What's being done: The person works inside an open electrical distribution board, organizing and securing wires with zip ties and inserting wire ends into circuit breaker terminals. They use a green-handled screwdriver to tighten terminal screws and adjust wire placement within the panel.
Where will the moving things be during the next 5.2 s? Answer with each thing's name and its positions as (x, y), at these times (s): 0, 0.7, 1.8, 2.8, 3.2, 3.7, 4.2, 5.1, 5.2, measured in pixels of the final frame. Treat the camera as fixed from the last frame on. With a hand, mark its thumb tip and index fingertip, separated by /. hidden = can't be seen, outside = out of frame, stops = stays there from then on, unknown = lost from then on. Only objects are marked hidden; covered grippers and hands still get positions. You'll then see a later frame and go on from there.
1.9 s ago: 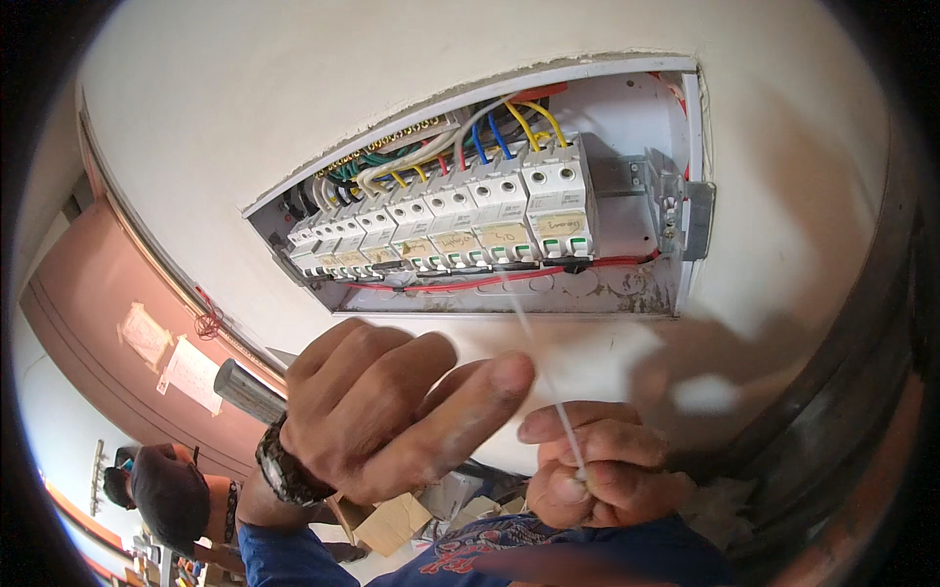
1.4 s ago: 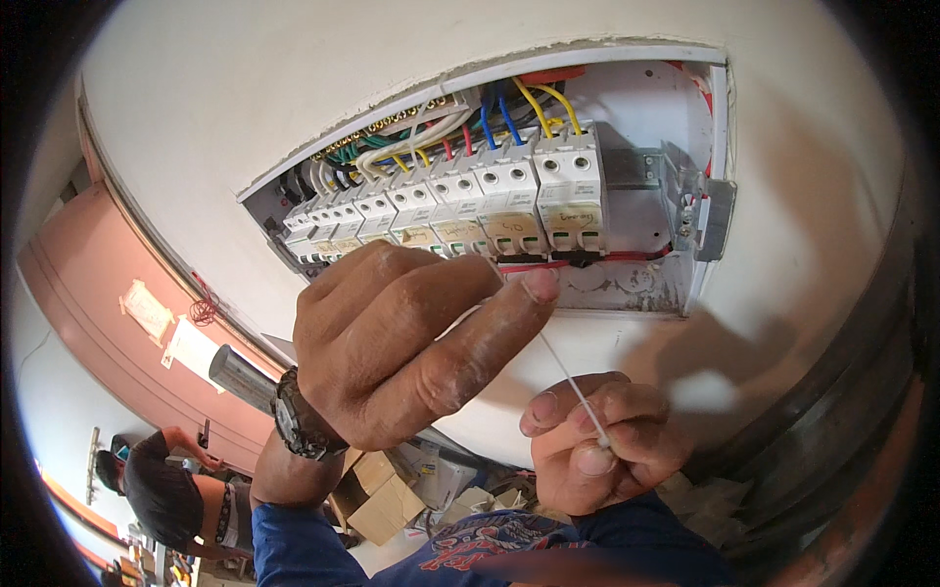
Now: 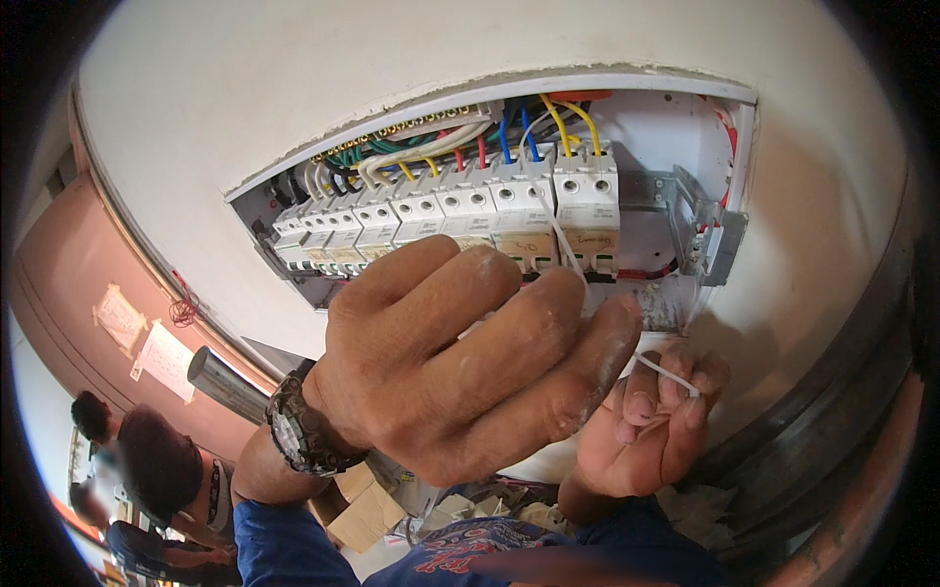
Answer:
white zip tie: (583, 286) (570, 284) (659, 305) (558, 254) (510, 313) (526, 290) (539, 271) (518, 254) (509, 260)
left hand: (562, 339)/(621, 305) (558, 359)/(616, 304) (548, 301)/(610, 251) (495, 246)/(559, 201) (463, 267)/(528, 238) (488, 259)/(544, 225) (484, 216)/(550, 187) (480, 183)/(533, 159) (479, 185)/(525, 159)
right hand: (699, 410)/(696, 382) (714, 385)/(702, 351) (703, 343)/(698, 318) (683, 369)/(687, 340) (612, 430)/(638, 408) (608, 418)/(641, 399) (616, 400)/(633, 374) (575, 409)/(608, 384) (563, 415)/(602, 383)

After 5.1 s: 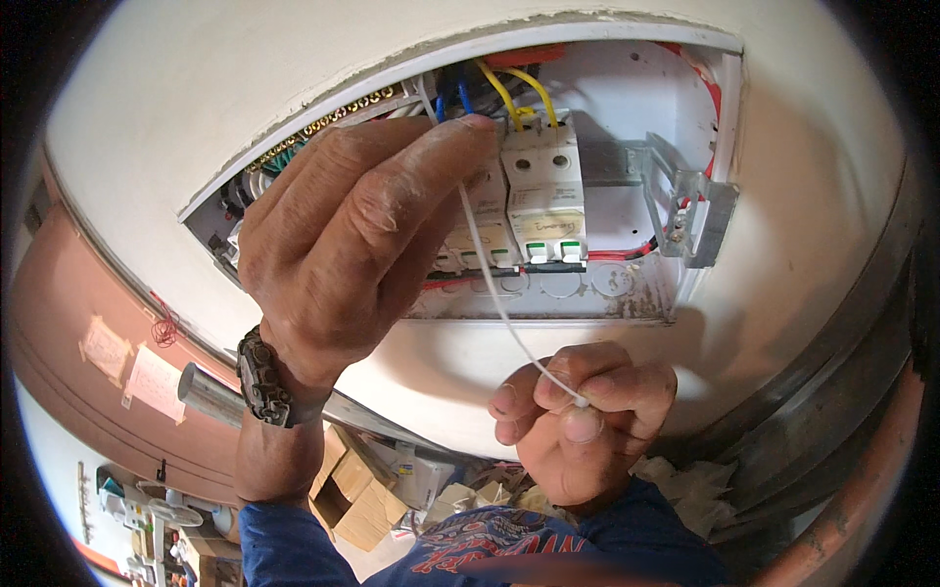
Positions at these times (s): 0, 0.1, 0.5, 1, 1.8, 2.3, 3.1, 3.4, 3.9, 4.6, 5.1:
white zip tie: (477, 242) (467, 250) (429, 239) (368, 224) (239, 141) (282, 154) (300, 121) (242, 142) (249, 129) (257, 113) (255, 132)
left hand: (428, 161)/(485, 123) (427, 163)/(476, 124) (426, 149)/(456, 104) (360, 147)/(345, 106) (334, 79)/(327, 37) (326, 74)/(320, 33) (309, 104)/(300, 65) (305, 105)/(294, 65) unknown
right hand: (563, 418)/(600, 385) (549, 427)/(593, 387) (478, 428)/(542, 384) (408, 415)/(486, 399) (407, 474)/(474, 442) (410, 475)/(485, 381) (327, 407)/(361, 243) (404, 501)/(417, 363) (412, 456)/(441, 408) (426, 453)/(442, 408) (427, 434)/(447, 408)

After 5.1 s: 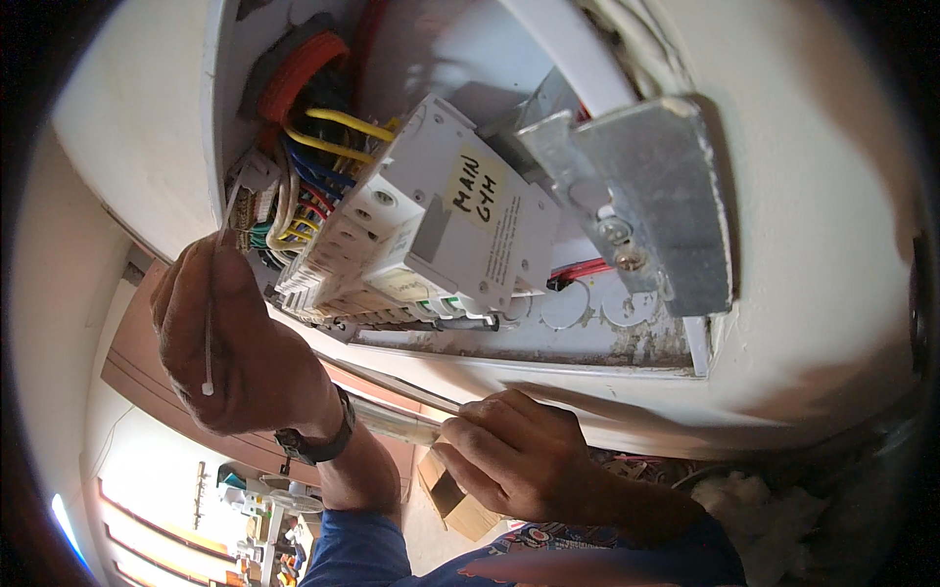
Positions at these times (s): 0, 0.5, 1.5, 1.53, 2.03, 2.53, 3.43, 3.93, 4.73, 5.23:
white zip tie: (214, 264) (207, 262) (254, 282) (248, 287) (220, 263) (246, 281) (269, 280) (232, 287) hidden hidden
left hand: (220, 260)/(210, 236) (204, 271)/(215, 245) (262, 222)/(228, 229) (257, 226)/(223, 233) (235, 247)/(192, 269) (264, 218)/(231, 241) (267, 232)/(239, 226) (272, 215)/(241, 215) (321, 161)/(289, 171) (328, 154)/(303, 162)
right hand: (442, 456)/(455, 435) (449, 452)/(459, 431) (457, 448)/(459, 427) (457, 448)/(459, 426) (455, 437)/(458, 421) (459, 441)/(462, 423) (457, 446)/(463, 426) (453, 450)/(462, 429) (588, 143)/(575, 85) (550, 63)/(575, 5)

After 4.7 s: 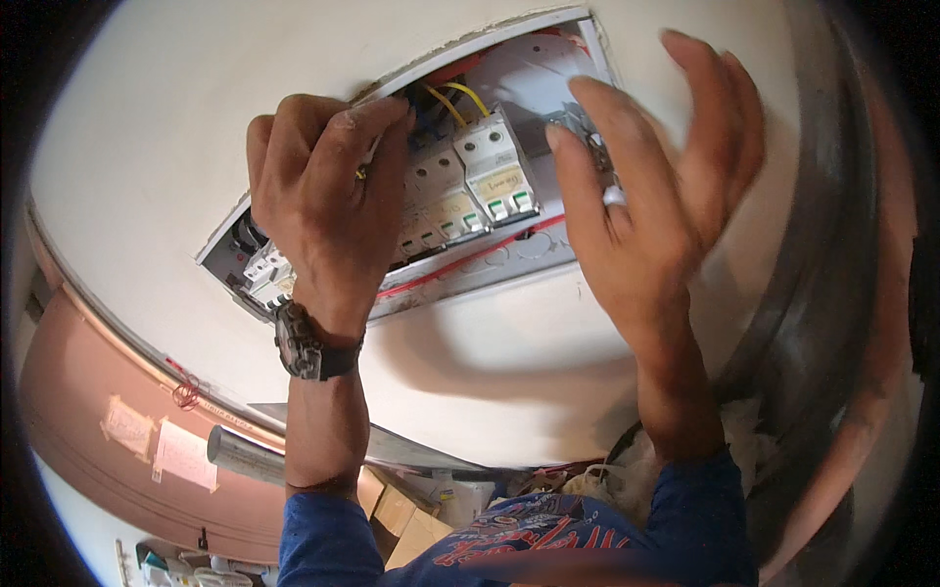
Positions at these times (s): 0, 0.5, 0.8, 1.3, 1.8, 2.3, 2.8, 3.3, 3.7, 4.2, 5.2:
left hand: (395, 118)/(398, 109) (412, 112)/(406, 108) (411, 107)/(407, 105) (406, 107)/(406, 92) (428, 121)/(414, 119) (424, 105)/(427, 123) (425, 112)/(421, 122) (427, 108)/(421, 123) (427, 104)/(426, 123) (428, 111)/(429, 117) (422, 112)/(423, 101)
right hand: (588, 125)/(596, 101) (560, 94)/(579, 71) (582, 67)/outside (576, 62)/(601, 12) (581, 57)/(597, 54) (584, 46)/(598, 44) (589, 45)/(594, 44) (561, 57)/(586, 42) (570, 54)/(588, 38) (593, 77)/(504, 108) (677, 63)/(531, 63)

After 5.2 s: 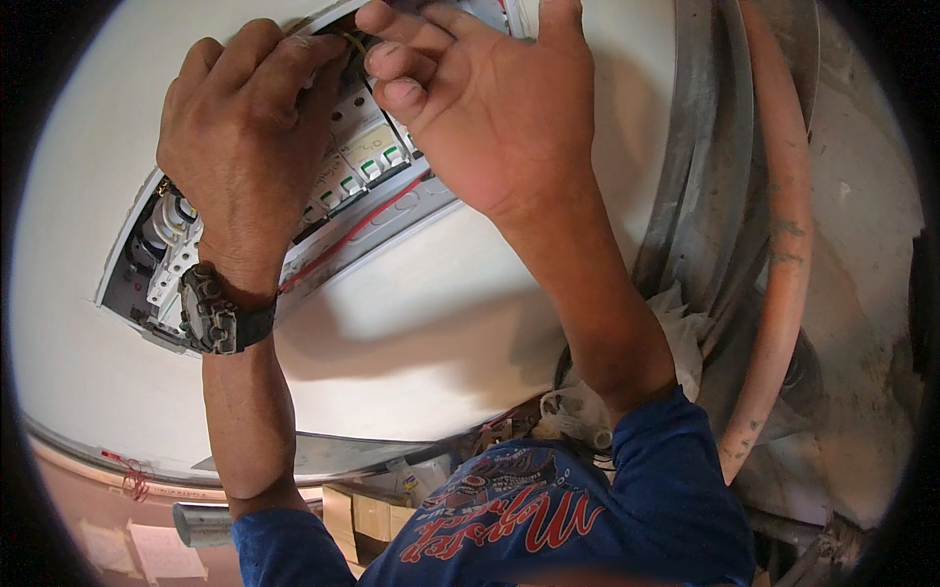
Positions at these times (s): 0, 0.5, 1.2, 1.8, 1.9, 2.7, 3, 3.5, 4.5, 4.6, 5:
left hand: (323, 65)/(328, 50) (316, 68)/(327, 49) (319, 68)/(325, 50) (312, 70)/(331, 37) (320, 61)/(342, 26) (306, 69)/(321, 35) (317, 71)/(329, 45) (326, 70)/(338, 62) (306, 53)/(297, 31) (308, 52)/(307, 31) (326, 49)/(329, 30)
right hand: outside/(419, 14) outside/(420, 20) outside outside outside outside outside outside outside outside (469, 44)/(477, 10)

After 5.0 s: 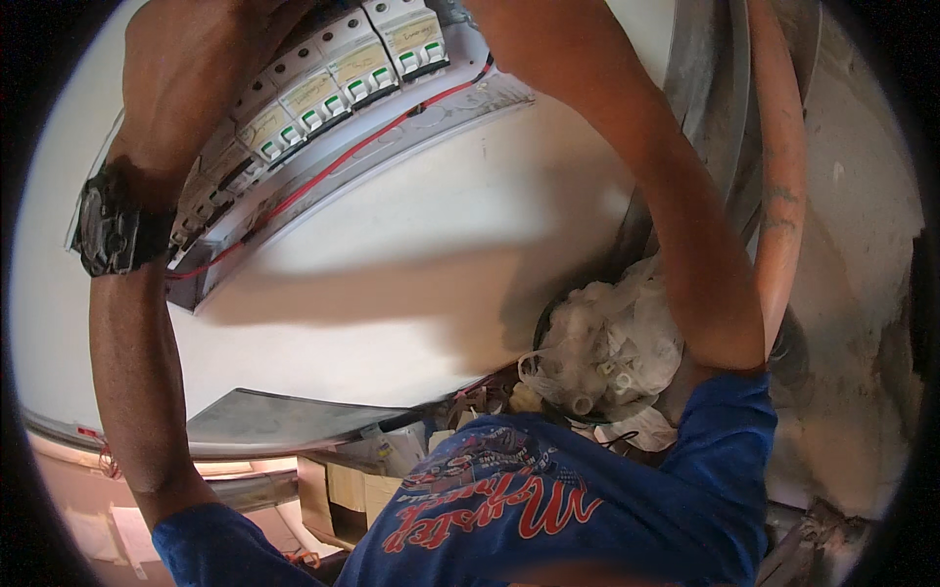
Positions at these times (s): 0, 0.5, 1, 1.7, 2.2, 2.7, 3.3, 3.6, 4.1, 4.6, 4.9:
right hand: outside outside outside outside outside outside/(462, 12) outside/(454, 3) outside outside/(516, 18) outside/(492, 1) outside

